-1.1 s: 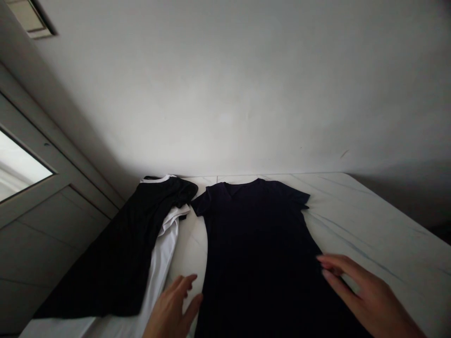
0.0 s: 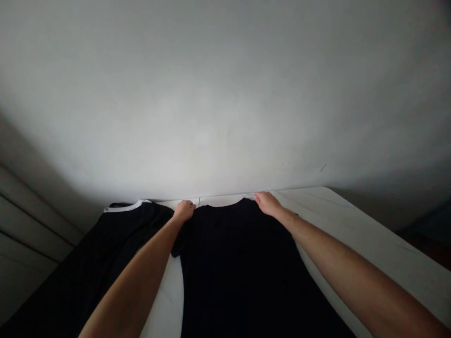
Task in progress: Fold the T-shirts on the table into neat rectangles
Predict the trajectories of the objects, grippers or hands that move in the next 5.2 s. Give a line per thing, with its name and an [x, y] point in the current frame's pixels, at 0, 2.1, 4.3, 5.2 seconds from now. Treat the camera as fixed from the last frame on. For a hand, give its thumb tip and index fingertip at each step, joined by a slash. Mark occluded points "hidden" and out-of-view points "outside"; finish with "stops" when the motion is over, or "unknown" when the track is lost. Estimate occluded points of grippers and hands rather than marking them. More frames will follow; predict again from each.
dark navy T-shirt: [241, 263] [256, 289] [256, 290] [262, 295]
left hand: [194, 206]/[194, 209] [252, 330]/[248, 287] outside outside

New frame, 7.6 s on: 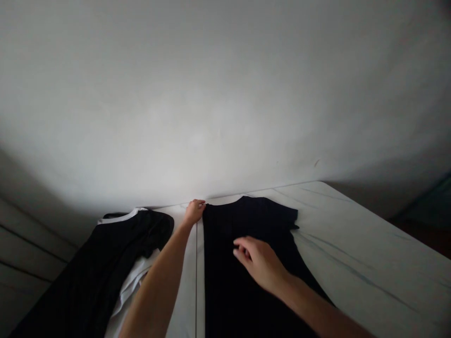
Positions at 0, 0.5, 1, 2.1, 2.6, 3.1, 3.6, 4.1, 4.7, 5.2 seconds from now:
dark navy T-shirt: [250, 268] [249, 257] [251, 259] [261, 289] [262, 291] [261, 286] [256, 269] [256, 270] [252, 289] [248, 295]
left hand: [204, 205]/[206, 202] [205, 205]/[207, 205] [205, 205]/[206, 203] [233, 240]/[223, 243] [226, 245]/[223, 248] [236, 228]/[229, 215] [270, 216]/[263, 208] [262, 200]/[261, 203] [246, 193]/[246, 196] unknown
right hand: [236, 254]/[232, 249] [227, 211]/[227, 212] [229, 221]/[232, 208] outside outside [280, 226]/[281, 223] [283, 204]/[284, 206] [288, 214]/[284, 209] outside outside

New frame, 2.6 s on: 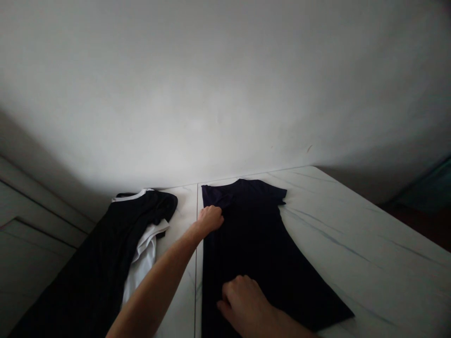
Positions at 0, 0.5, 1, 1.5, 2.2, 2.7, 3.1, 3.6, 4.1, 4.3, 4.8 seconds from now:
dark navy T-shirt: [248, 249] [249, 247] [246, 236] [246, 237] [240, 247] [236, 250] [235, 252] [235, 251] [233, 233] [233, 227] [233, 225]
left hand: [221, 216]/[219, 219] [231, 204]/[225, 195] [259, 193]/[255, 187] [255, 181]/[254, 185] [240, 175]/[241, 178] unknown
right hand: [222, 304]/[226, 304] [268, 201]/[269, 199] [274, 185]/[275, 187] [274, 190]/[271, 186] [311, 285]/[304, 285] [295, 307]/[277, 299] [294, 310]/[277, 304] [289, 318]/[280, 303] [246, 185]/[240, 179] [242, 184]/[239, 183] [239, 184]/[242, 184]

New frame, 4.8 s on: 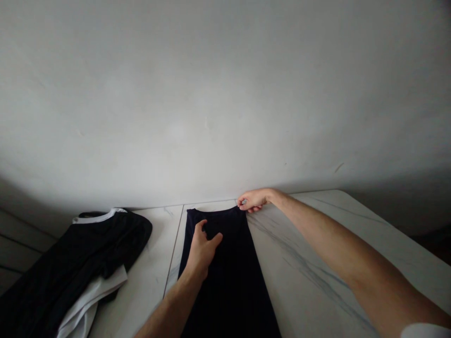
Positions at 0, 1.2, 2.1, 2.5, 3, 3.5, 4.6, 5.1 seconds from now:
dark navy T-shirt: [224, 277] [225, 296] outside outside outside outside outside outside
left hand: [222, 229]/[208, 218] [211, 253]/[208, 232] [281, 283]/[280, 258] outside/[300, 316] outside outside outside unknown
right hand: [237, 213]/[241, 210] [238, 209]/[241, 204] outside outside outside unknown

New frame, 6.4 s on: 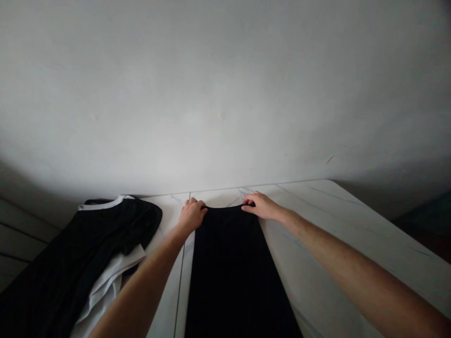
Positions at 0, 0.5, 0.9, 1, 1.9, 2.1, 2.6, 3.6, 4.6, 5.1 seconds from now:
dark navy T-shirt: [234, 270] [235, 274] [234, 277] [235, 277] [235, 288] [235, 286] [236, 287] [236, 286] outside outside
left hand: [206, 210]/[206, 207] [212, 212]/[216, 211] [216, 233]/[221, 217] [219, 236]/[222, 217] [225, 259]/[224, 263] [223, 259]/[223, 264] [230, 270]/[229, 268] [229, 271]/[232, 267] outside unknown
right hand: [243, 208]/[244, 207] [238, 211]/[238, 209] [225, 229]/[224, 225] [224, 224]/[224, 223] [257, 240]/[252, 240] [234, 224]/[243, 228] [242, 226]/[237, 222] [230, 213]/[225, 212] outside unknown

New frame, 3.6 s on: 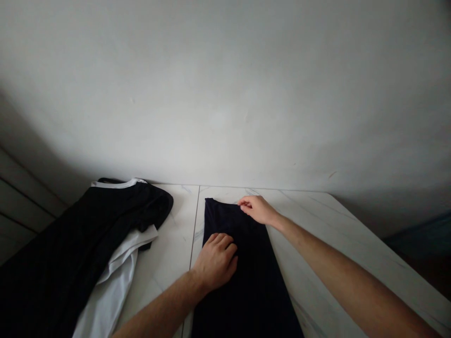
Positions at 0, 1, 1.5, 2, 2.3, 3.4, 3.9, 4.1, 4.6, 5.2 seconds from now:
dark navy T-shirt: [240, 270] [244, 328] outside outside [237, 269] [240, 265] [240, 268] [239, 266] [243, 300] [238, 288]
left hand: [235, 257]/[238, 254] outside unknown
right hand: [238, 208]/[233, 206] outside outside outside [257, 223]/[253, 218] [288, 271]/[291, 282] [284, 307]/[288, 311] [287, 304]/[292, 316] outside [270, 247]/[269, 251]

